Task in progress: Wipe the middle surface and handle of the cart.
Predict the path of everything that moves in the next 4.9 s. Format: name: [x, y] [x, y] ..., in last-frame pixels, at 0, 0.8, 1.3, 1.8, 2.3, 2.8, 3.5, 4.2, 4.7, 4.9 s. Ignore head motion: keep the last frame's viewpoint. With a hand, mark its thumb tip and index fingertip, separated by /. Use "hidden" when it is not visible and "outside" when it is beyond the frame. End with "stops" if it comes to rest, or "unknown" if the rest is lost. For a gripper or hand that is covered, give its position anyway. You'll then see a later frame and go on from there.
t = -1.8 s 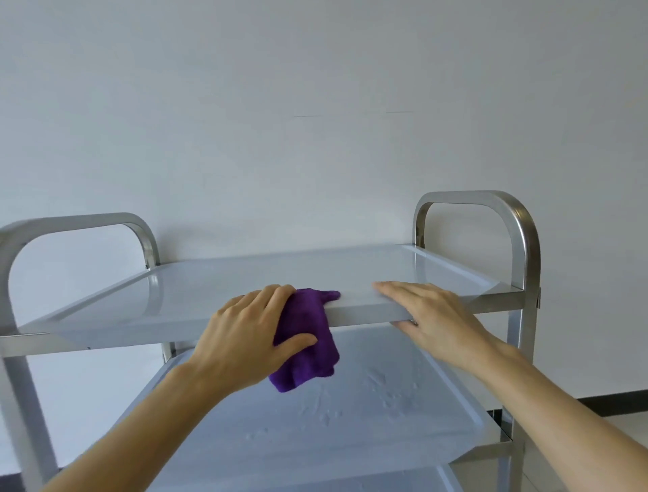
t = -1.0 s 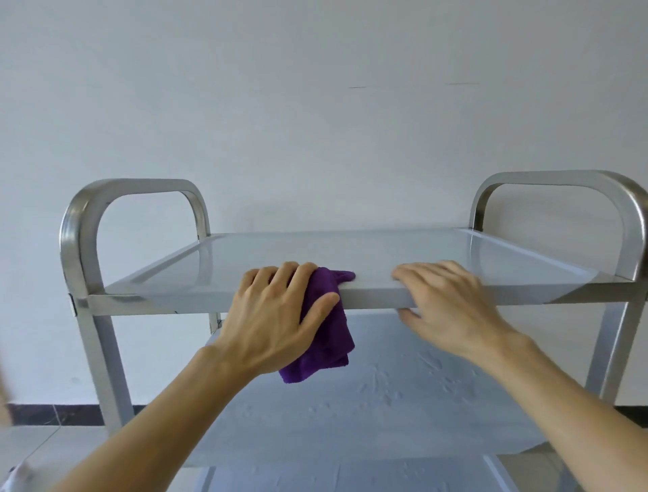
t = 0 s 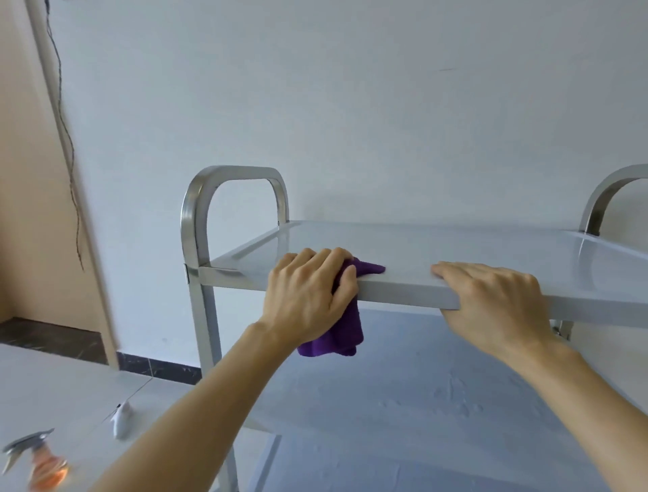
purple cleaning cloth: [336, 306] [202, 199] [215, 224] [222, 212] [222, 292] [234, 392] [267, 407] [340, 412] [320, 410] [403, 428]
left hand: [341, 263]/[340, 270] [145, 139]/[174, 146] [227, 217]/[200, 179] [226, 205]/[211, 172] [207, 278]/[189, 258] [235, 376]/[209, 363] [276, 414]/[272, 380] [346, 408]/[344, 396] [312, 393]/[315, 391] [405, 415]/[403, 416]
right hand: [464, 310]/[447, 282] [306, 284]/[309, 271] [319, 297]/[314, 274] [326, 304]/[321, 275] [285, 297]/[279, 278] [300, 379]/[290, 371] [324, 370]/[304, 367] [421, 388]/[401, 391] [428, 387]/[403, 386] [457, 387]/[435, 377]

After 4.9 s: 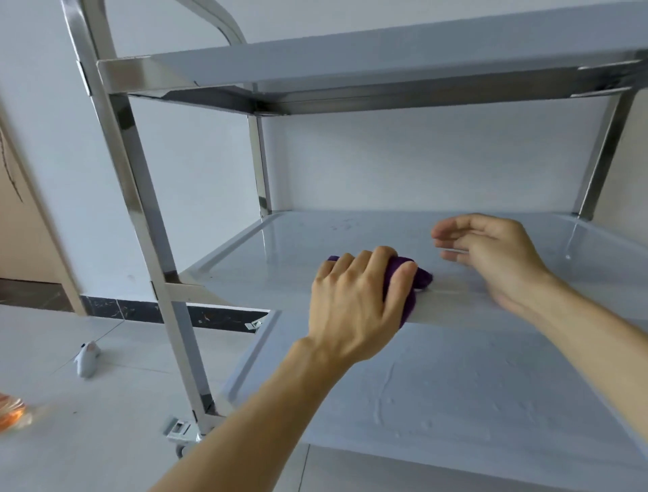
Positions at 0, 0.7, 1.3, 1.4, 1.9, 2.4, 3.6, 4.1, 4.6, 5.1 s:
purple cleaning cloth: [397, 282] [373, 304] [505, 307] [474, 301] [508, 311] [494, 307] [600, 316] outside [584, 310] [596, 262]
left hand: [400, 259]/[397, 273] [308, 226]/[324, 224] [349, 253]/[365, 254] [350, 254]/[364, 257] [362, 252]/[374, 254] [436, 253]/[465, 234] [414, 245]/[424, 242] [476, 281]/[467, 271] [492, 291]/[465, 280] [474, 290]/[452, 272]
right hand: [466, 248]/[437, 233] [352, 269]/[362, 257] [507, 283]/[501, 275] [471, 273]/[471, 280] [511, 287]/[503, 282] [494, 279]/[491, 286] [566, 290]/[535, 284] outside/[638, 268] [555, 291]/[524, 276] [573, 235]/[561, 248]

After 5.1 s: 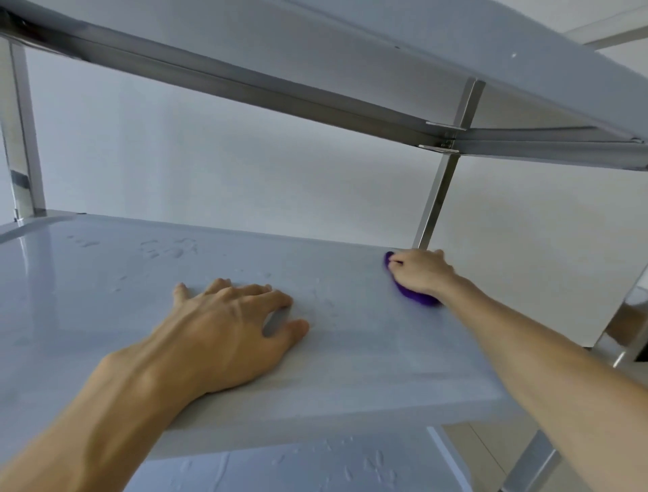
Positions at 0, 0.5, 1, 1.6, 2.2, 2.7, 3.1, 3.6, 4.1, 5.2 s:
purple cleaning cloth: [410, 284] [413, 274] [339, 278] [408, 307] [417, 306] [305, 325] [303, 321] [164, 292] [238, 313] outside
left hand: [310, 317]/[296, 293] [304, 318]/[290, 294] [303, 315]/[285, 313] [322, 312]/[306, 302] [235, 292]/[230, 282] [234, 264]/[229, 244] [375, 325]/[359, 294] [218, 288]/[185, 261] [274, 316]/[250, 285] [6, 296]/[6, 260]
right hand: [397, 260]/[389, 270] [402, 257]/[392, 254] [327, 265]/[312, 257] [401, 286]/[383, 277] [409, 290]/[401, 279] [341, 256]/[325, 233] [375, 293]/[355, 285] [376, 292]/[354, 285] [379, 294]/[358, 287] [225, 314]/[226, 305]

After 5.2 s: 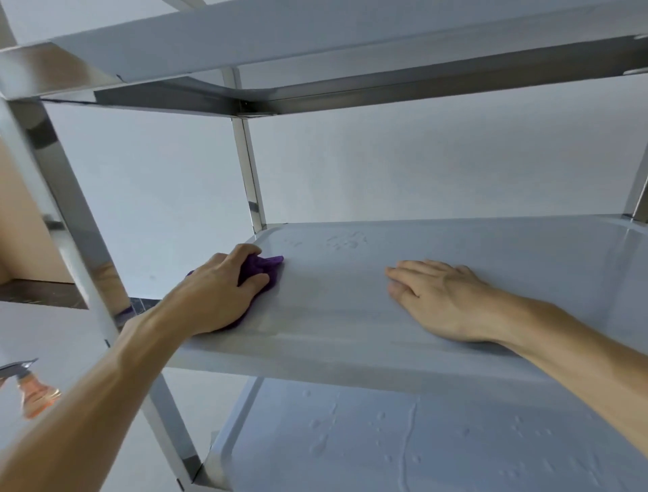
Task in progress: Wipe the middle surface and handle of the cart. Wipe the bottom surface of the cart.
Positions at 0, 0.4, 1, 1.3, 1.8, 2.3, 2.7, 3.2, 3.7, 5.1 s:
purple cleaning cloth: [248, 282] [317, 261] [283, 250] [373, 246] [305, 237] [430, 256] [501, 326] [469, 321] [414, 306] outside
left hand: [264, 271]/[260, 251] [355, 250]/[348, 236] [302, 241]/[298, 233] [401, 238]/[398, 227] [329, 227]/[320, 220] [457, 249]/[460, 236] [551, 328]/[571, 279] [492, 374]/[494, 286] [377, 212]/[387, 207] outside
right hand: [387, 281]/[386, 277] [476, 277]/[473, 272] [476, 285]/[469, 262] [474, 285]/[469, 265] [474, 282]/[467, 259] [510, 250]/[497, 225] [518, 239]/[509, 253] [527, 266]/[510, 268] [435, 253]/[425, 244] outside

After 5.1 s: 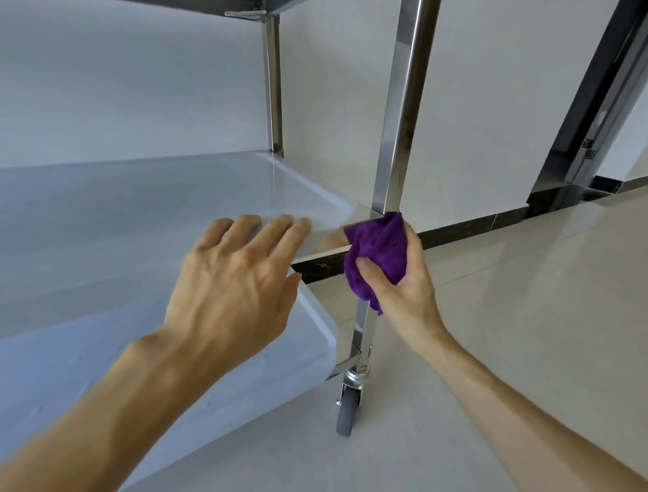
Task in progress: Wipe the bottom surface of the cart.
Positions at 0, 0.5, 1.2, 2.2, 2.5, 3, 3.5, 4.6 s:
purple cleaning cloth: [377, 259] [371, 254] [363, 368] [213, 390] [294, 335] [282, 369] [209, 349] [260, 276]
left hand: [286, 277]/[288, 227] [281, 266]/[289, 221] [241, 348]/[257, 327] [153, 420]/[169, 387] [155, 422]/[176, 382] [167, 408]/[171, 387] [158, 391]/[161, 376] [157, 395]/[162, 363]
right hand: [361, 260]/[390, 217] [357, 254]/[382, 226] [363, 379]/[354, 342] [188, 417]/[202, 383] [284, 336]/[299, 329] [267, 379]/[273, 360] [200, 366]/[189, 333] [255, 283]/[260, 266]

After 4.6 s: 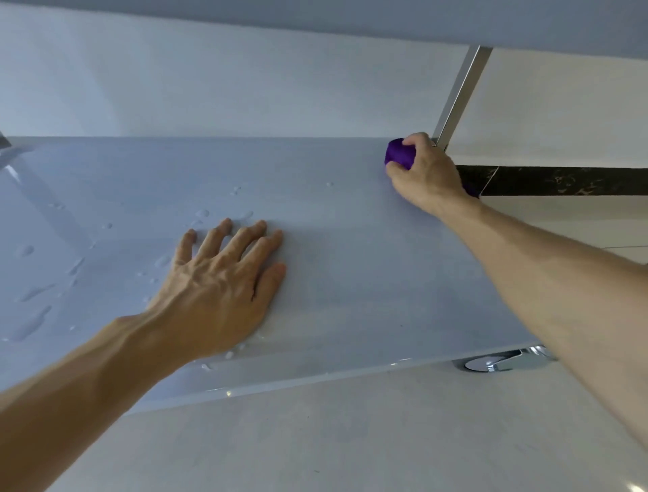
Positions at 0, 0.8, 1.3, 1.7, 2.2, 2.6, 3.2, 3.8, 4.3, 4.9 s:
purple cleaning cloth: [403, 157] [353, 151] [396, 239] [335, 345] [399, 341] [275, 384] [360, 379] [227, 267] [325, 318] [360, 333]
left hand: [280, 262]/[280, 227] [280, 261]/[280, 229] [285, 262]/[284, 236] [284, 263]/[285, 239] [449, 376]/[409, 310] [277, 424]/[304, 348] [344, 430]/[371, 359] [248, 253]/[221, 229] [321, 336]/[338, 288] [373, 363]/[380, 306]
right hand: [397, 165]/[405, 144] [346, 165]/[332, 146] [414, 262]/[379, 236] [346, 345]/[320, 290] [453, 258]/[431, 242] [454, 261]/[432, 246] [423, 272]/[393, 257] [420, 274]/[395, 258] [433, 280]/[403, 258] [435, 282]/[405, 260]

